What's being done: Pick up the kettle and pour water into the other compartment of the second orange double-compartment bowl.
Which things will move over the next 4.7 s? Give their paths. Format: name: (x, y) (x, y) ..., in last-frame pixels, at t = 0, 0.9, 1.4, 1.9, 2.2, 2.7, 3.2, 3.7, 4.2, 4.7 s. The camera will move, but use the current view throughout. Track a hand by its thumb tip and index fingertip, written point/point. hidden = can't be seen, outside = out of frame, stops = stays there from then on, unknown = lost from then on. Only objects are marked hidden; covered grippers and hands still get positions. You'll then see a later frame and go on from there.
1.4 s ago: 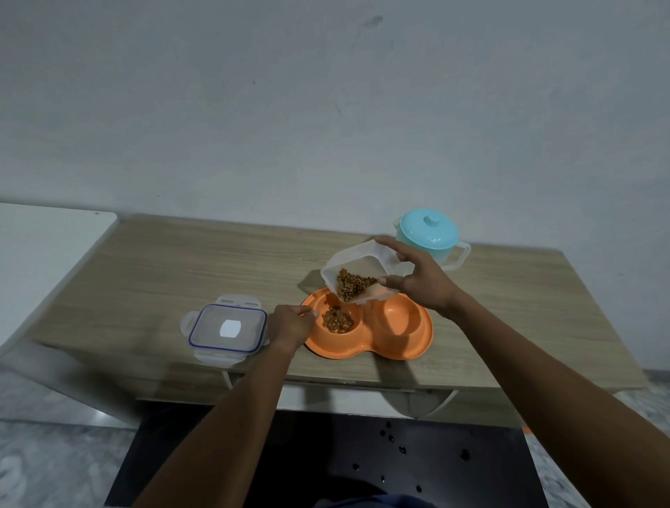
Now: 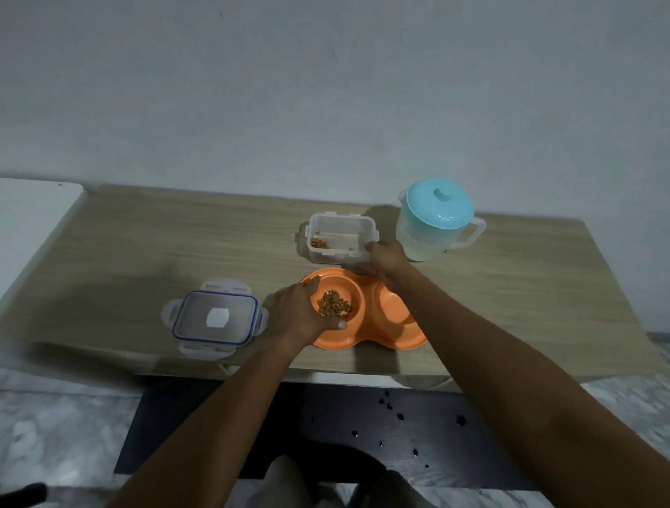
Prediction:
plastic pitcher with turquoise lid: (433, 219) (433, 219) (438, 225) (499, 253) (520, 276) (521, 298) (524, 305) (530, 305) (538, 306) (540, 308)
left hand: (350, 324)/(316, 278) (398, 335)/(366, 276) stops
right hand: (366, 247)/(365, 248) (495, 203)/(489, 205) (467, 205)/(461, 218) (531, 222)/(517, 231) (553, 241)/(542, 254) (534, 263)/(553, 289) (523, 269)/(566, 292) (531, 269)/(571, 293) (539, 269)/(583, 295) (542, 270)/(582, 297)

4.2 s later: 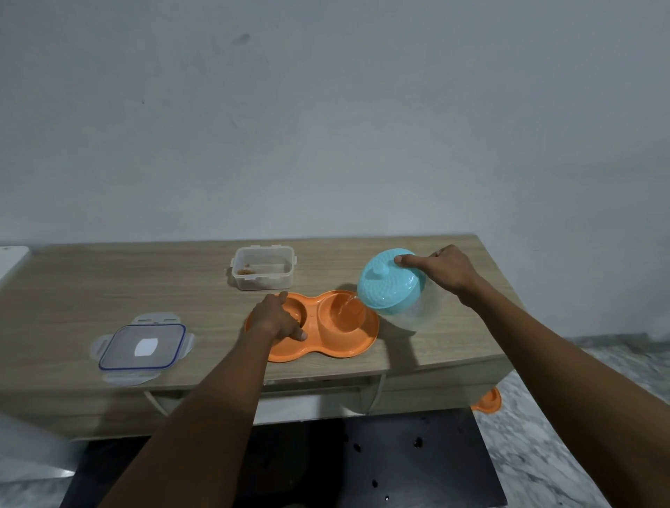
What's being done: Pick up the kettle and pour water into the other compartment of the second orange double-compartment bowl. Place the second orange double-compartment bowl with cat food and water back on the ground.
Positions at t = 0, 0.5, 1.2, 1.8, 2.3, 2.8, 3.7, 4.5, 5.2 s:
orange double pet bowl: (313, 325) (313, 325) (313, 325) (313, 325) (313, 325) (313, 325) (313, 325) (321, 317) (617, 295)
plastic pitcher with turquoise lid: (398, 287) (399, 288) (401, 289) (401, 288) (402, 285) (375, 259) (342, 245) stops
left hand: (305, 337)/(280, 293) (306, 337)/(280, 293) (306, 338)/(279, 293) (306, 337)/(280, 294) (306, 337)/(280, 292) (307, 337)/(281, 293) (309, 339)/(283, 292) (269, 308)/(268, 304) (572, 282)/(540, 265)
right hand: (397, 259)/(429, 274) (399, 259)/(430, 276) (401, 260)/(434, 276) (401, 260)/(440, 274) (406, 257)/(435, 276) (389, 230)/(404, 249) (368, 225)/(374, 245) (376, 308)/(381, 312) outside

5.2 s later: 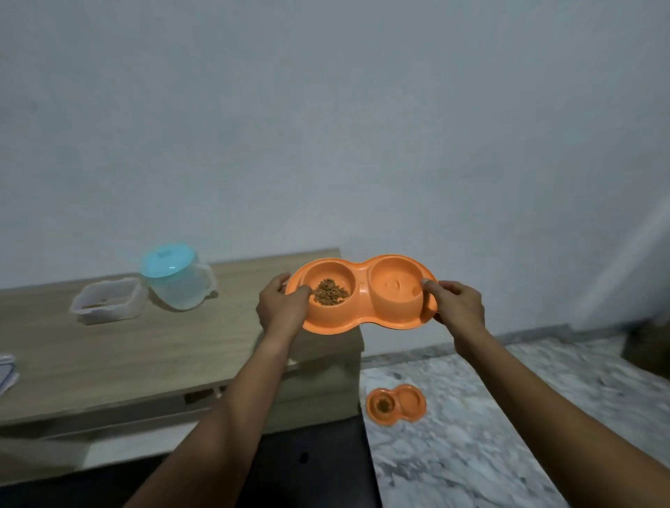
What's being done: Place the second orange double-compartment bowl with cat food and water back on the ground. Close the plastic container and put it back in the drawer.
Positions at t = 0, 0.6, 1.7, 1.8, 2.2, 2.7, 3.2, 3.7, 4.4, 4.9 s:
clear blue-rimmed container lid: (6, 373) (6, 373) (6, 373) (6, 373) (6, 373) (6, 373) (6, 373) (6, 373) (19, 373) (96, 289)
orange double pet bowl: (362, 293) (506, 320) (461, 391) (460, 391) (464, 389) (464, 389) (464, 389) (464, 389) hidden hidden
left hand: (307, 286)/(291, 274) (470, 316)/(442, 298) (444, 394)/(434, 386) (443, 396)/(434, 388) (450, 386)/(439, 379) (454, 318)/(447, 304) (309, 349)/(304, 324) (8, 393)/(2, 368) outside (17, 284)/(28, 285)
right hand: (424, 280)/(426, 288) (561, 322)/(560, 320) (483, 389)/(484, 387) (482, 388)/(482, 387) (481, 381)/(488, 378) (483, 309)/(483, 304) (344, 336)/(342, 328) (74, 369)/(86, 359) (28, 369)/(16, 375) (100, 285)/(98, 289)

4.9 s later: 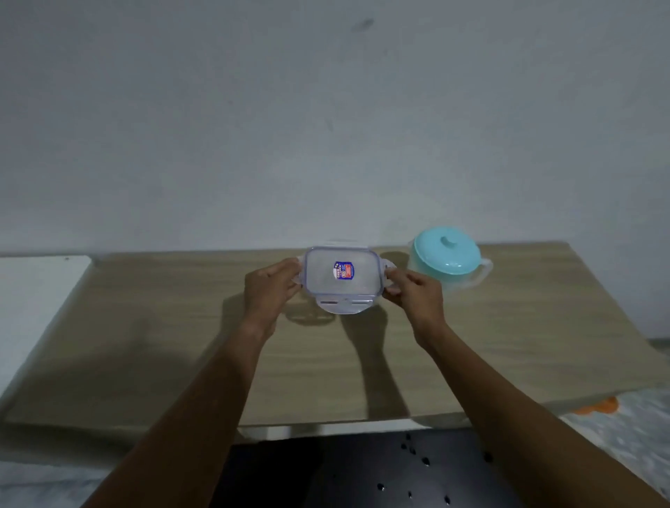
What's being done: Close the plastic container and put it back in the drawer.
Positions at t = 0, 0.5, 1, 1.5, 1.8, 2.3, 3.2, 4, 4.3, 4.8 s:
clear plastic food container: (352, 286) (351, 289) (348, 299) (349, 320) (349, 319) (350, 321) (346, 319) (347, 315) (351, 317) (337, 412)
clear blue-rimmed container lid: (342, 273) (351, 278) (347, 288) (348, 307) (348, 307) (349, 307) (345, 308) (345, 306) (349, 306) (336, 399)
left hand: (301, 268)/(300, 267) (327, 278)/(312, 267) (323, 294)/(311, 286) (320, 313)/(312, 310) (321, 311)/(313, 306) (320, 311)/(310, 310) (340, 345)/(333, 292) (346, 344)/(299, 291) (341, 343)/(328, 323) (327, 473)/(315, 446)
right hand: (388, 277)/(384, 282) (387, 283)/(389, 268) (381, 292)/(387, 276) (382, 315)/(382, 306) (382, 314)/(384, 306) (380, 318)/(381, 310) (361, 347)/(355, 282) (358, 340)/(372, 269) (367, 341)/(371, 315) (359, 455)/(364, 408)

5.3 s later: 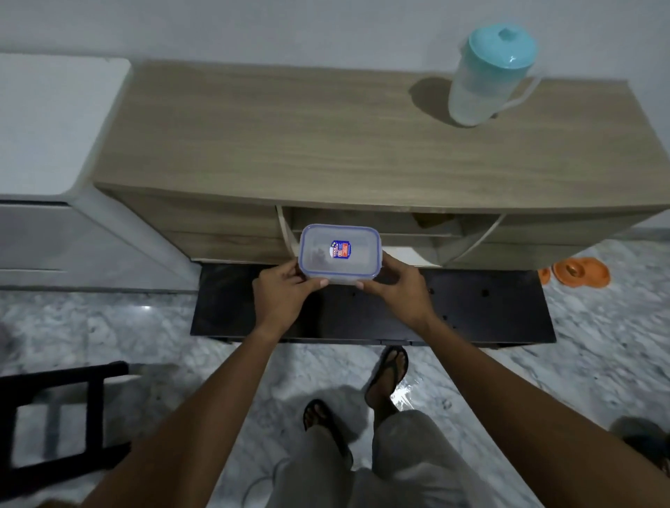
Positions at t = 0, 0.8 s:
clear plastic food container: (340, 259) (336, 225)
clear blue-rimmed container lid: (340, 250) (336, 219)
left hand: (327, 284)/(315, 259) (326, 232)/(312, 240)
right hand: (356, 282)/(363, 251) (348, 233)/(360, 231)

